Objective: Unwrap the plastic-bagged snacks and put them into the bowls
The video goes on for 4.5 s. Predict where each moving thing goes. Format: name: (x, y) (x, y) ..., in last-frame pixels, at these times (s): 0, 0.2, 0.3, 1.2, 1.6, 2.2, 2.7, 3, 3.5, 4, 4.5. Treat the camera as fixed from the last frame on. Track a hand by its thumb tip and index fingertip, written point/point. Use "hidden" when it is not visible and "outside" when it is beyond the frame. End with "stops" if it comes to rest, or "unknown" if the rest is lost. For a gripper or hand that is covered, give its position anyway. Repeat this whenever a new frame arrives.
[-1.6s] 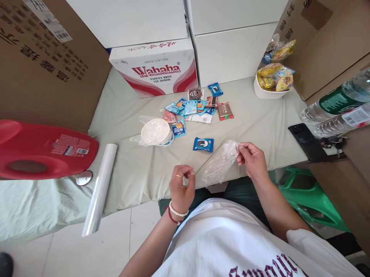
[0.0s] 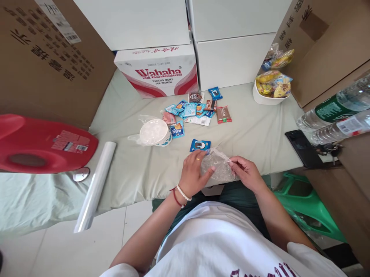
clear plastic wrap sheet: (219, 164) (221, 166) (221, 166) (206, 166) (197, 168) (191, 178) (189, 178) (185, 180) (201, 172) (202, 169) (198, 165)
crumpled clear plastic wrap: (147, 132) (147, 132) (147, 132) (147, 132) (147, 132) (152, 135) (155, 136) (150, 133) (152, 131) stops
left hand: (211, 165)/(207, 155) (212, 161)/(206, 157) (211, 161)/(210, 145) (188, 159)/(187, 161) (168, 158)/(163, 159) (170, 171)/(161, 165) (169, 172)/(162, 167) (166, 172)/(158, 168) (182, 178)/(175, 164) (179, 184)/(189, 177) (183, 175)/(186, 167)
right hand: (229, 163)/(227, 164) (231, 167)/(228, 168) (232, 169)/(227, 169) (221, 165)/(219, 155) (227, 137)/(227, 140) unknown

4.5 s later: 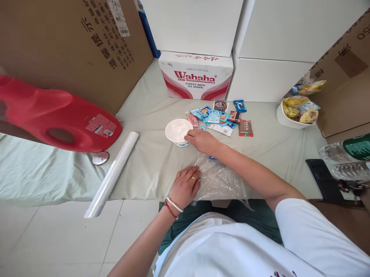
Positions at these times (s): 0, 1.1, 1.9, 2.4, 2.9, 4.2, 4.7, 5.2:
white paper bowl with blue print: (179, 132) (268, 89) (271, 88) (269, 93) (268, 90) (273, 89) (262, 122) (250, 140)
crumpled clear plastic wrap: (178, 131) hidden (253, 108) (251, 107) (251, 107) (256, 108) stops
right hand: (190, 140)/(187, 142) (262, 102)/(267, 102) (265, 104)/(273, 106) (266, 104)/(274, 108) (263, 105)/(270, 109) (269, 98)/(276, 100) (260, 139)/(257, 136) (255, 139)/(252, 136)

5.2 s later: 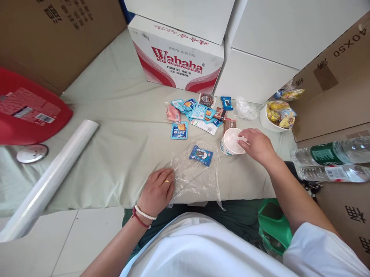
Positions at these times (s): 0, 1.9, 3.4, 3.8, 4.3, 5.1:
white paper bowl with blue print: (234, 142) (233, 150) hidden (307, 81) stops
crumpled clear plastic wrap: (246, 109) hidden (238, 102) stops
left hand: (172, 179)/(177, 174) (171, 180)/(177, 174) (172, 180)/(176, 171) (176, 183)/(174, 164) (169, 175)/(162, 164) (161, 165)/(159, 163)

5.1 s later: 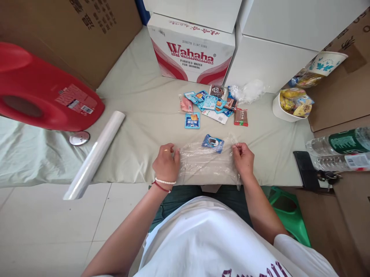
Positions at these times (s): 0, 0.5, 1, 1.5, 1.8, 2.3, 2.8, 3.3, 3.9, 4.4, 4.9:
clear plastic wrap sheet: (208, 162) (214, 154) (213, 158) (209, 158) (213, 157) (210, 163) stops
bunch of light blue snack packets: (210, 102) (210, 102) (210, 102) (210, 102) (210, 102) (210, 102) (210, 102) (210, 104) (213, 102) (212, 97) (243, 137)
left hand: (177, 150)/(175, 149) (193, 164)/(197, 149) (196, 158)/(191, 145) (188, 139)/(180, 138) (190, 150)/(192, 145) (194, 165)/(193, 146) stops
right hand: (234, 146)/(234, 147) (238, 148)/(238, 148) (224, 171)/(218, 163) (210, 189)/(198, 177) (206, 187)/(195, 174) (230, 177)/(223, 174) (218, 105)/(220, 98) (218, 109)/(224, 103) (216, 103)/(214, 101) (214, 102)/(216, 100) (249, 145)/(243, 131)

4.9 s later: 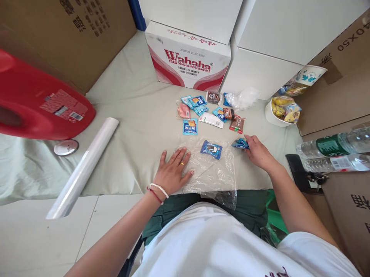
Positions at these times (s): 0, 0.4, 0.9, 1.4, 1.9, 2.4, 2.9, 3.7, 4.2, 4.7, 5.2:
clear plastic wrap sheet: (212, 168) (212, 168) (212, 168) (212, 168) (199, 169) (204, 160) (192, 158) (205, 165) (207, 166) (191, 155) (195, 158)
bunch of light blue snack packets: (240, 143) (245, 145) (197, 166) (199, 167) (199, 167) (199, 167) (188, 159) (201, 161) (197, 162) (190, 156) (196, 160)
left hand: (191, 170)/(192, 153) (192, 172)/(188, 151) (185, 175)/(179, 153) (167, 190)/(183, 179) (170, 178)/(176, 176) (179, 154)/(174, 147) (178, 152)/(175, 153) (196, 168)/(198, 157) (196, 169)/(202, 159) (169, 182)/(176, 179) (181, 172)/(185, 164)
right hand: (246, 150)/(240, 137) (242, 148)/(240, 139) (200, 168)/(194, 159) (215, 168)/(209, 158) (223, 189)/(214, 189) (213, 143)/(212, 137) (196, 159)/(190, 158) (218, 165)/(219, 157) (218, 162)/(219, 164) (181, 168)/(185, 152) (194, 165)/(192, 156)

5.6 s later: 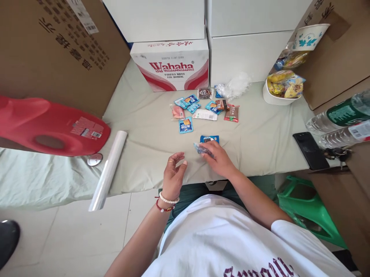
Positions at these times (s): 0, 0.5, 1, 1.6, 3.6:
clear plastic wrap sheet: (202, 148) (232, 137) (263, 108) (290, 83) (284, 65)
bunch of light blue snack packets: (202, 148) (233, 136) (264, 106) (290, 83) (284, 65)
left hand: (187, 161)/(183, 154) (203, 158)/(199, 152) (167, 167)/(168, 164) (168, 168)/(171, 164) (167, 170)/(171, 167)
right hand: (202, 154)/(197, 147) (239, 134)/(238, 128) unknown

